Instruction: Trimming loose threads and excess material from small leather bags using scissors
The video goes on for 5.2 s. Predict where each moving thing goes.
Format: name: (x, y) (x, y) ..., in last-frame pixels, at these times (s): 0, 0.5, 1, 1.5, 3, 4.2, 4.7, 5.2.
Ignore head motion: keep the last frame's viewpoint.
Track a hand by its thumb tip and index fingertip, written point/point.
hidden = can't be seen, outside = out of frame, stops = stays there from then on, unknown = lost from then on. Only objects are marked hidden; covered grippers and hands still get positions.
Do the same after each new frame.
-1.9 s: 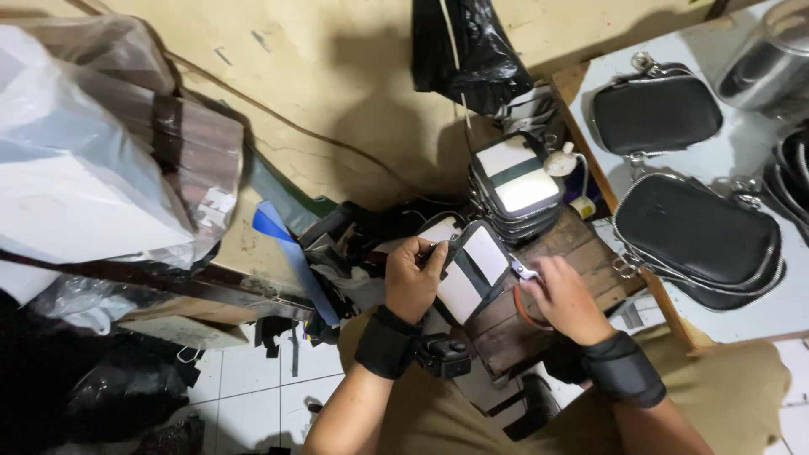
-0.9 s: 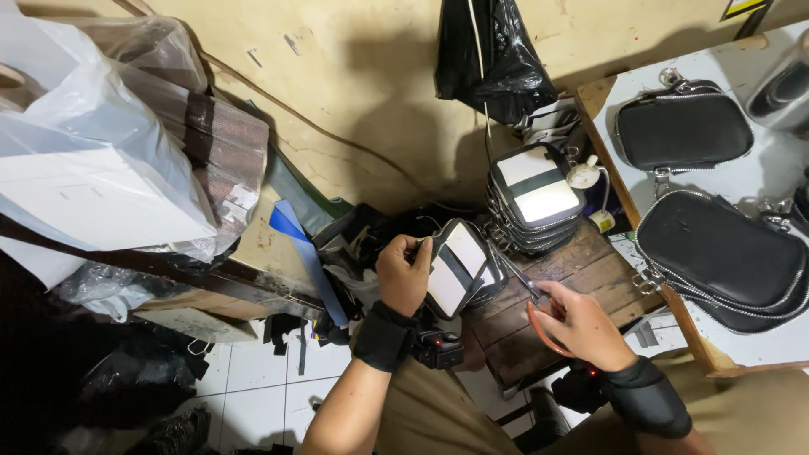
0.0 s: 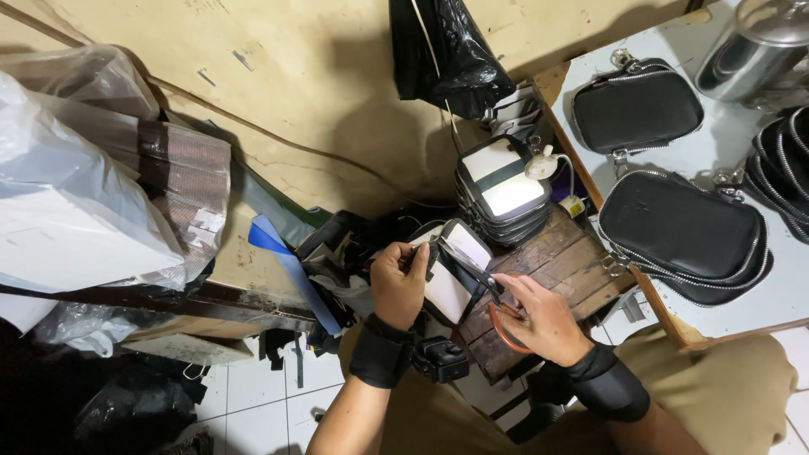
orange-handled scissors: (494, 291) (502, 292) (492, 297) (493, 296) (495, 298) (509, 282) (530, 284) (526, 286)
black leather pouch with white lining: (455, 270) (452, 269) (449, 273) (454, 280) (452, 286) (440, 255) (443, 250) (440, 246)
left hand: (428, 247)/(423, 260) (421, 244)/(419, 256) (426, 244)/(423, 257) (430, 247)/(425, 260) (424, 249)/(421, 263) (390, 240)/(398, 249) (395, 243)/(403, 249) (390, 241)/(397, 245)
right hand: (494, 319)/(490, 278) (502, 312)/(498, 276) (494, 320)/(488, 282) (494, 321)/(487, 285) (497, 322)/(490, 287) (516, 300)/(507, 269) (539, 303)/(530, 281) (543, 305)/(530, 285)

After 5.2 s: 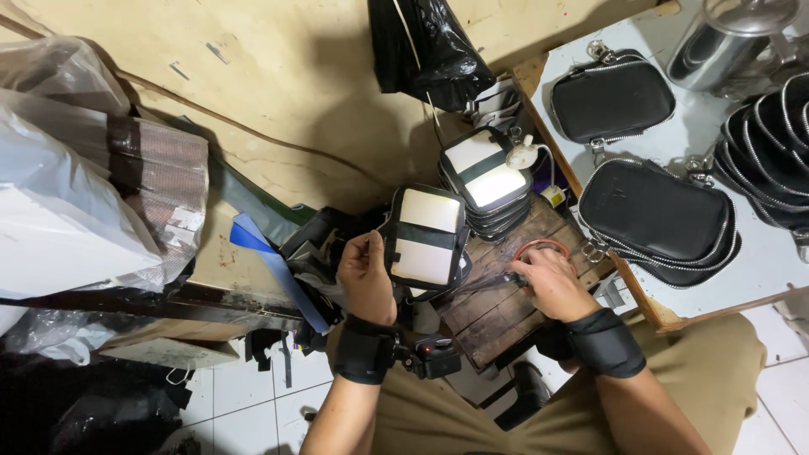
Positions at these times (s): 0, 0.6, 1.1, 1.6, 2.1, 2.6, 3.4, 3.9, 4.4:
orange-handled scissors: (512, 276) (565, 242) stops
black leather pouch with white lining: (426, 238) (462, 217) (470, 256) (476, 278) (483, 280) (474, 273) (464, 246) (490, 282) (495, 283)
left hand: (376, 234)/(383, 239) (391, 242)/(374, 243) (400, 238)/(382, 223) (467, 253)/(460, 258) (473, 255)/(469, 261) (476, 260)/(471, 257) (494, 289)/(504, 266) (481, 255)/(477, 251) (484, 250)/(478, 244)
right hand: (529, 293)/(515, 274) (490, 232)/(481, 224) (494, 240)/(482, 221) (495, 247)/(489, 241) (501, 245)/(491, 233) (495, 247)/(491, 239) (506, 254)/(507, 240) (514, 244)/(510, 228) (509, 249)/(506, 241)

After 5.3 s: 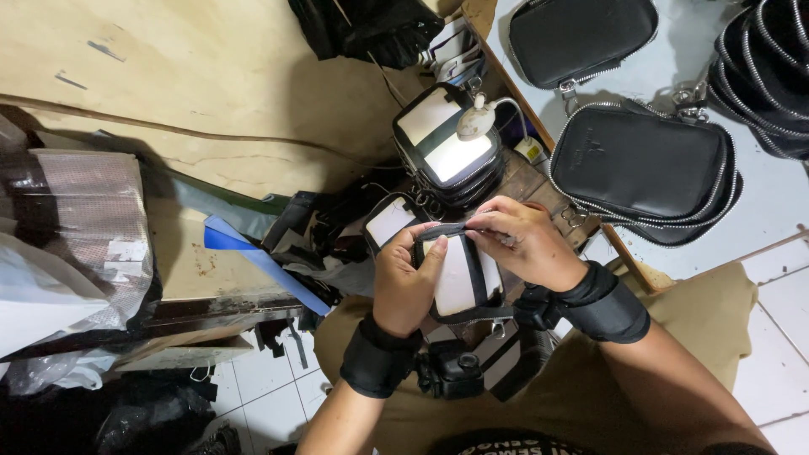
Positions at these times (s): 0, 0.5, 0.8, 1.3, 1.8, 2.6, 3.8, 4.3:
left hand: (448, 240)/(442, 225) (450, 246)/(448, 230) (445, 245)/(444, 230) (448, 248)/(445, 232) (448, 252)/(447, 236) (441, 249)/(438, 233) (426, 249)/(425, 232) (431, 250)/(428, 235)

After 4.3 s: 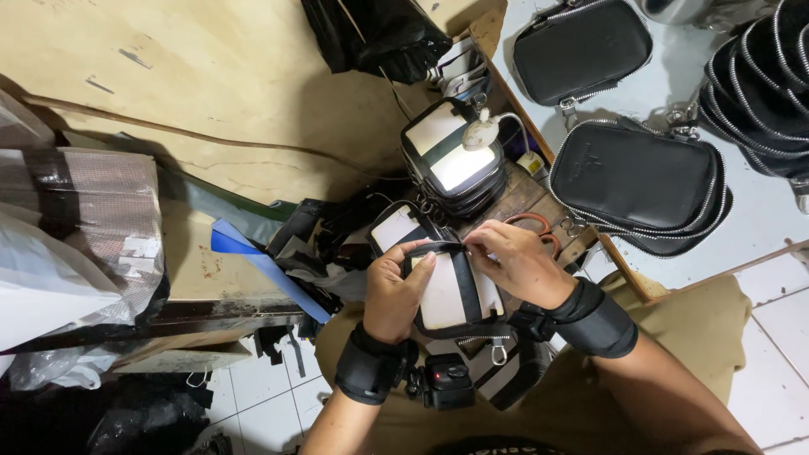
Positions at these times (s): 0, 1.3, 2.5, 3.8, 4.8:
orange-handled scissors: (528, 226) (528, 226) (528, 226) (503, 246) (515, 264)
black leather pouch with white lining: (455, 288) (453, 291) (455, 290) (397, 240) (354, 235)
left hand: (436, 256)/(433, 241) (437, 258)/(432, 243) (434, 258)/(431, 243) (378, 245)/(383, 244) (373, 256)/(344, 238)
right hand: (471, 249)/(464, 242) (475, 251)/(468, 244) (472, 251)/(466, 239) (520, 256)/(512, 222) (542, 266)/(515, 236)

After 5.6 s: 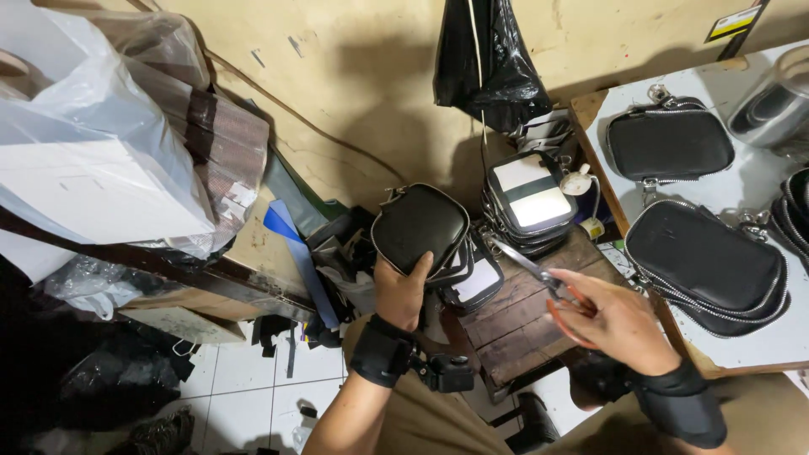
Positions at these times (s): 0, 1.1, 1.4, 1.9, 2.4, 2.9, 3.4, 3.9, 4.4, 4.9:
orange-handled scissors: (554, 286) (528, 298) (552, 288) (557, 289) (558, 296) (554, 301) (558, 296) (579, 314) stops
black leather pouch with white lining: (421, 229) (433, 236) (440, 241) (433, 214) (445, 249) (459, 256) (465, 265) (468, 258) stops
black leather pouch with white lining: (702, 255) (702, 255) (702, 255) (702, 255) (702, 255) (702, 255) (702, 255) (712, 258) (644, 288) (523, 283)
left hand: (428, 259)/(411, 233) (439, 249)/(425, 243) (421, 241)/(417, 240) (423, 235)/(429, 215) (429, 256)/(404, 248) (451, 262)/(439, 261) (456, 280)/(423, 259) (490, 293)/(482, 274) (514, 314)/(496, 261) (511, 273)/(499, 271)
right hand: (559, 317)/(555, 268) (531, 315)/(523, 280) (557, 307)/(555, 275) (563, 311)/(560, 280) (558, 318)/(556, 293) (558, 327)/(553, 296) (560, 317)/(557, 289) (641, 266)/(660, 252) (677, 297)/(695, 288) (555, 287)/(562, 259)

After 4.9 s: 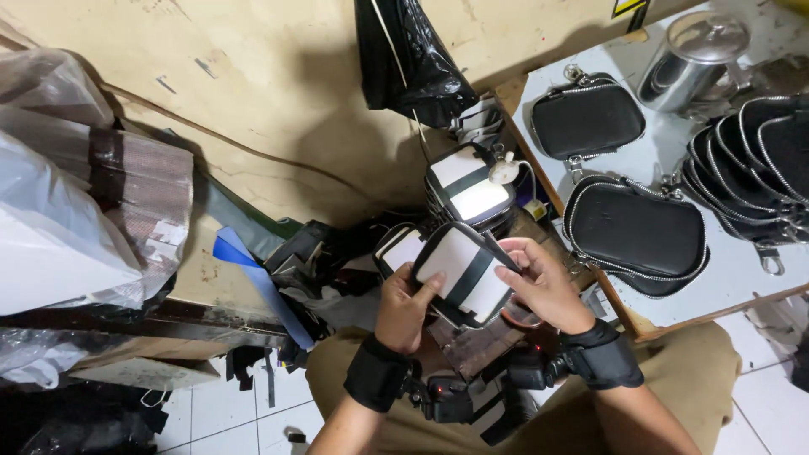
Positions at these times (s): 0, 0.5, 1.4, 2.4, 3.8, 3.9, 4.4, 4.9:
black leather pouch with white lining: (465, 274) (468, 293) (467, 302) (468, 303) (465, 303) (464, 304) (463, 304) (473, 303)
left hand: (449, 269)/(437, 270) (464, 277)/(455, 273) (475, 281)/(469, 281) (475, 284)/(472, 282) (472, 285)/(469, 284) (474, 286)/(471, 284) (472, 287)/(467, 285) (460, 291)/(449, 254)
right hand: (495, 272)/(497, 242) (492, 267)/(492, 240) (489, 269)/(484, 261) (489, 272)/(486, 270) (485, 273)/(484, 269) (484, 275)/(481, 270) (484, 275)/(484, 271) (492, 268)/(483, 259)

